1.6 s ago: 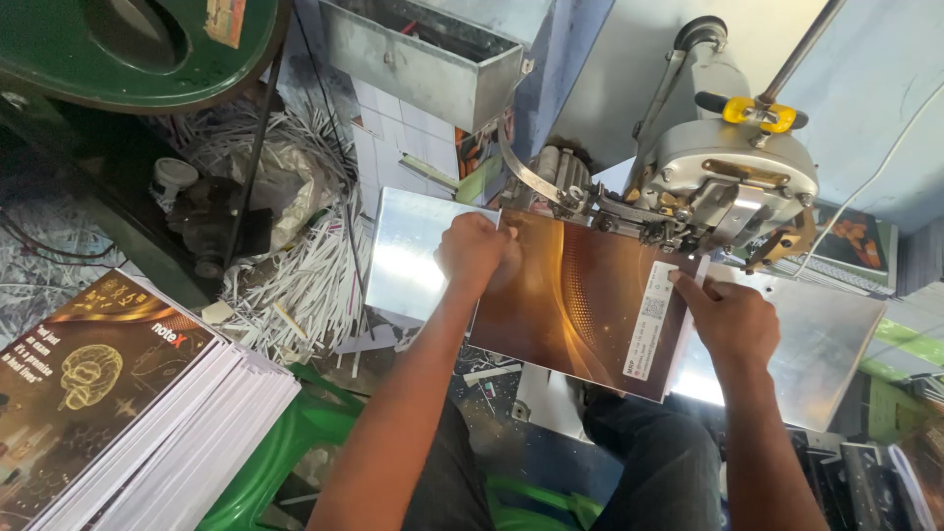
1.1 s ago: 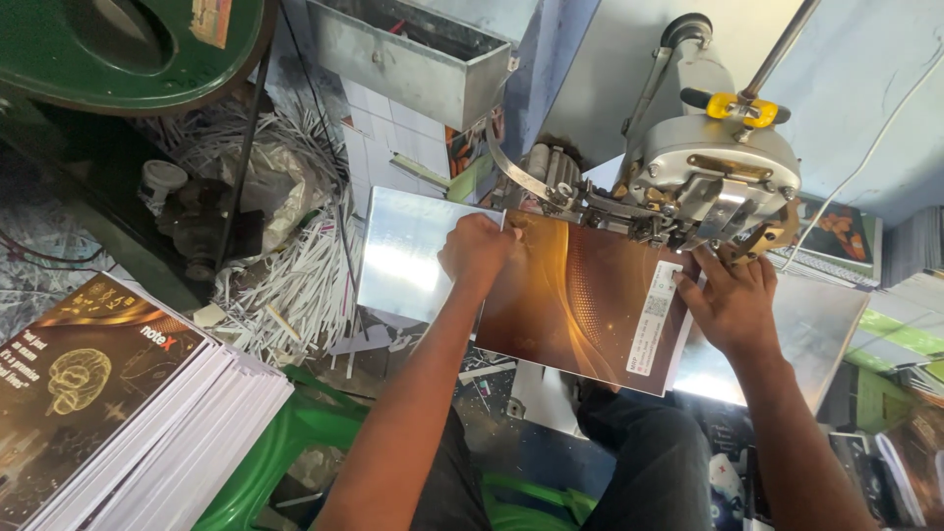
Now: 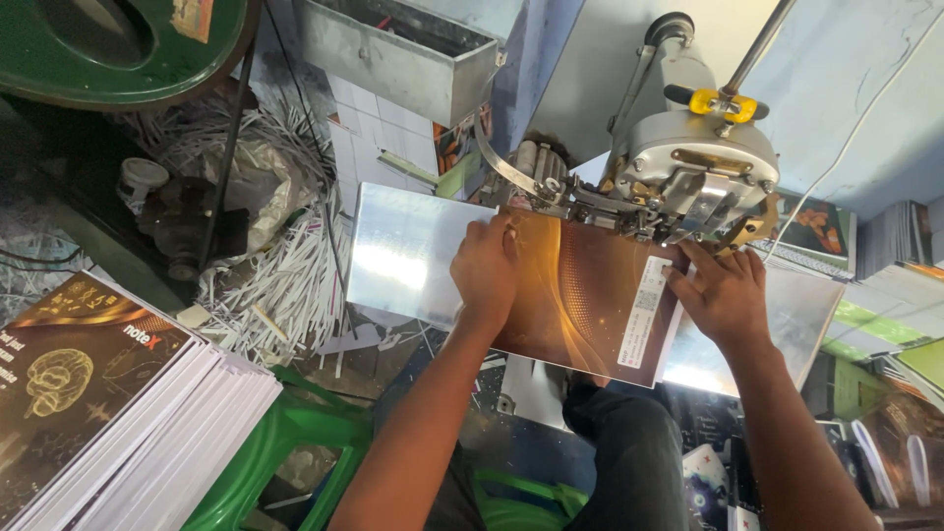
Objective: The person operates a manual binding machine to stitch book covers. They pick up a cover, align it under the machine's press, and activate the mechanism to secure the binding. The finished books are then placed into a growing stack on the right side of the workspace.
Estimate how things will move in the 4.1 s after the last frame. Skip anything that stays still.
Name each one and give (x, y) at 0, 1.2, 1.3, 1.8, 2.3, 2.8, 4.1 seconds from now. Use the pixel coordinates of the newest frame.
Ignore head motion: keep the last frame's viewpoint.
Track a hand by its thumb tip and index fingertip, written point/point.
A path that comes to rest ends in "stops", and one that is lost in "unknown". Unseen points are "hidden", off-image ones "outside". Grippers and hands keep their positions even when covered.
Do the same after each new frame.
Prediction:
brown and gold noteX notebook: (578, 295) (644, 310) (645, 310) (660, 314) (708, 327) (718, 329) (729, 335)
left hand: (510, 234)/(507, 218) (568, 254)/(573, 236) (569, 255)/(573, 235) (585, 257)/(591, 240) (622, 273)/(629, 252) (631, 280)/(637, 256) (639, 306)/(646, 265)
right hand: (671, 277)/(684, 242) (741, 291)/(753, 254) (741, 290)/(754, 254) (710, 282)/(722, 269) (688, 280)/(694, 243) (699, 282)/(704, 247) (751, 316)/(752, 254)

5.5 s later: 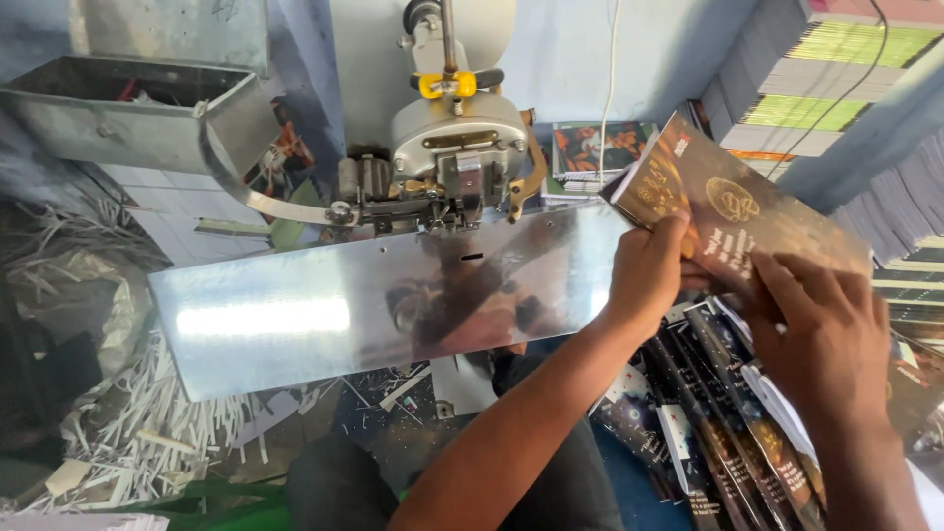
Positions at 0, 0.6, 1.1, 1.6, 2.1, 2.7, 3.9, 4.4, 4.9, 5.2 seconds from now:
brown and gold noteX notebook: (737, 229) (701, 287) (651, 300) (726, 291) (926, 330) outside (827, 361) stops
left hand: (679, 215)/(700, 238) (656, 240)/(666, 269) (582, 254)/(585, 282) (603, 263)/(592, 261) (600, 277)/(588, 268) (599, 281)/(589, 270) (597, 283)/(588, 265) (548, 296)/(537, 270) (448, 298)/(438, 277) (401, 304)/(388, 283)
right hand: (743, 298)/(761, 260) (780, 349)/(755, 341) (713, 361)/(700, 364) (769, 367)/(763, 364) (932, 391)/(927, 389) outside (819, 284)/(829, 279) (634, 287)/(649, 252) (517, 302)/(509, 267) (468, 303)/(455, 276)

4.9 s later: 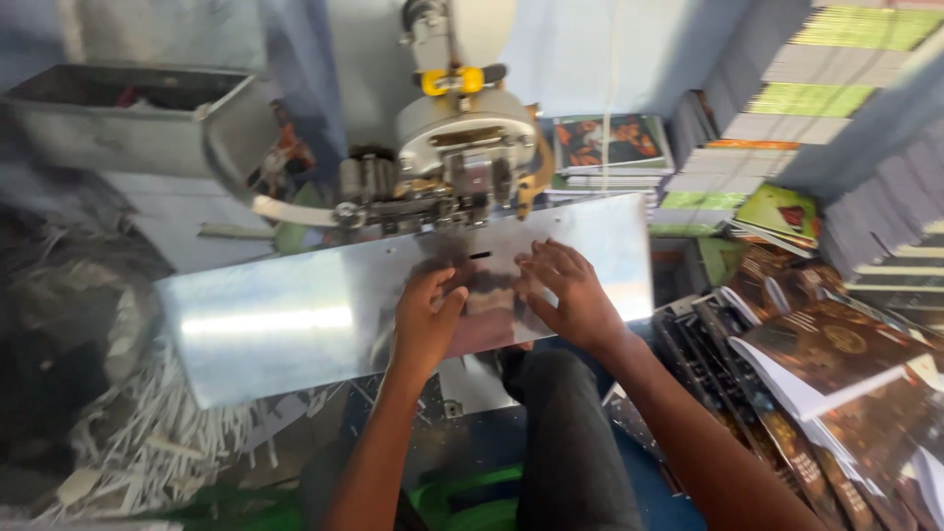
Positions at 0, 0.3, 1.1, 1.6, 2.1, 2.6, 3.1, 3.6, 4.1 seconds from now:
left hand: (461, 293)/(450, 272) (414, 299)/(400, 278) (269, 349)/(250, 331) (101, 472)/(52, 467) outside outside outside outside outside
right hand: (531, 296)/(522, 261) (481, 298)/(468, 270) (317, 308)/(282, 264) (290, 323)/(271, 253) stops

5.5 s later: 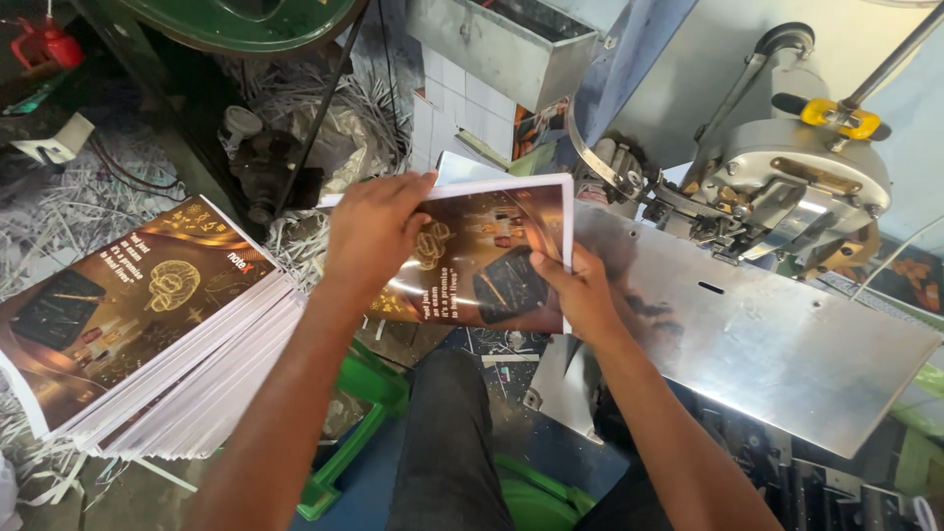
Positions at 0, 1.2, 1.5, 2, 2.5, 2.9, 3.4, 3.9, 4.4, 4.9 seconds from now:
brown and gold noteX notebook: (460, 254) (457, 254) (437, 224) (437, 194) (486, 211) (498, 226) (523, 230) (534, 238) (599, 266) (653, 291)
left hand: (427, 218)/(430, 175) (382, 279)/(381, 259) (362, 266)/(363, 247) (340, 193)/(347, 189) (379, 139)/(400, 142) (436, 165)/(436, 163) (461, 174)/(437, 160) (475, 180)/(476, 148) (534, 206)/(537, 173) (583, 226)/(586, 192)
right hand: (537, 259)/(532, 239) (550, 262)/(557, 225) (554, 306)/(549, 257) (529, 285)/(518, 271) (566, 221)/(559, 215) (583, 220)/(578, 215) (601, 225)/(608, 252) (617, 230)/(625, 260) (691, 260)/(696, 279) (745, 288)/(760, 311)

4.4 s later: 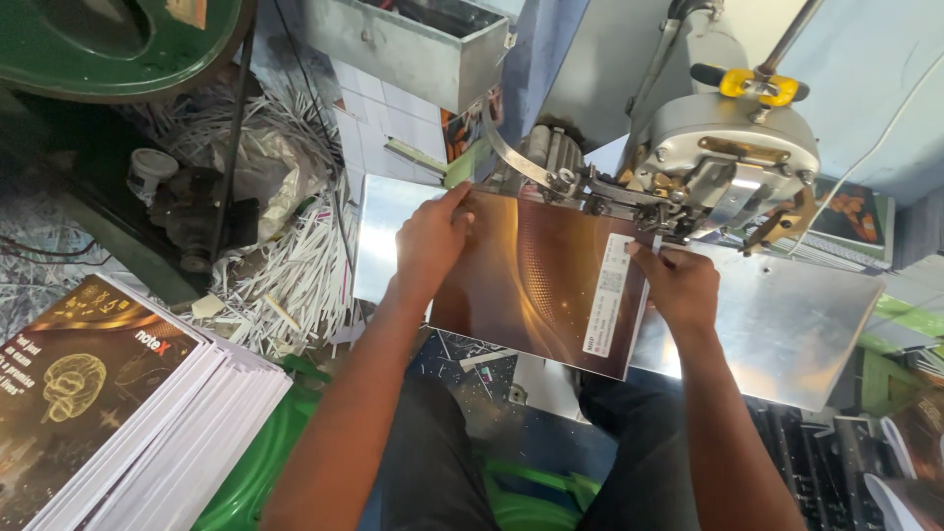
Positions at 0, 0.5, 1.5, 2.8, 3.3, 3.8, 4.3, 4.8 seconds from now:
brown and gold noteX notebook: (538, 280) (595, 294) (603, 296) (667, 312) (698, 315) (740, 330) (744, 335) (766, 341)
left hand: (468, 218)/(464, 182) (522, 230)/(519, 194) (536, 233)/(532, 196) (600, 249)/(586, 218) (619, 276)/(624, 251) (652, 287)/(657, 261) (658, 290)/(661, 263) (671, 315)/(679, 279)
right hand: (634, 248)/(643, 265) (692, 266)/(710, 285) (708, 283)/(724, 244) (694, 279)/(711, 244) (705, 283)/(722, 236) (718, 291)/(727, 243) (727, 297)/(733, 251) (786, 314)/(790, 252)

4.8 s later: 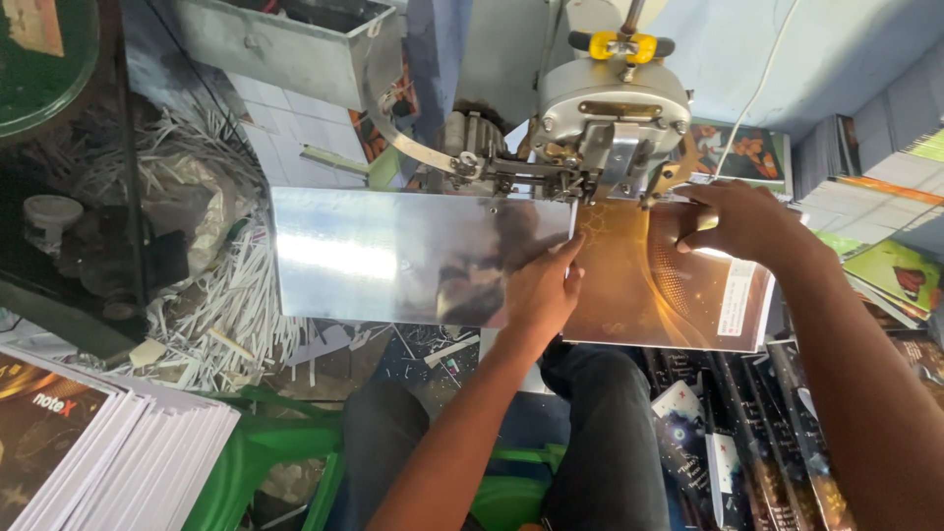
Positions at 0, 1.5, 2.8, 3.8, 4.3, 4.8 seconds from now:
brown and gold noteX notebook: (668, 276) (816, 315) outside (935, 430) (898, 412) (898, 412)
left hand: (581, 270)/(581, 234) (804, 245)/(812, 253) (737, 281)/(726, 273) (719, 285)/(710, 270) (677, 287)/(671, 272) (537, 273)/(538, 254)
right hand: (685, 247)/(679, 189) (889, 377)/(879, 349) outside outside/(943, 486) outside (700, 292)/(700, 257)

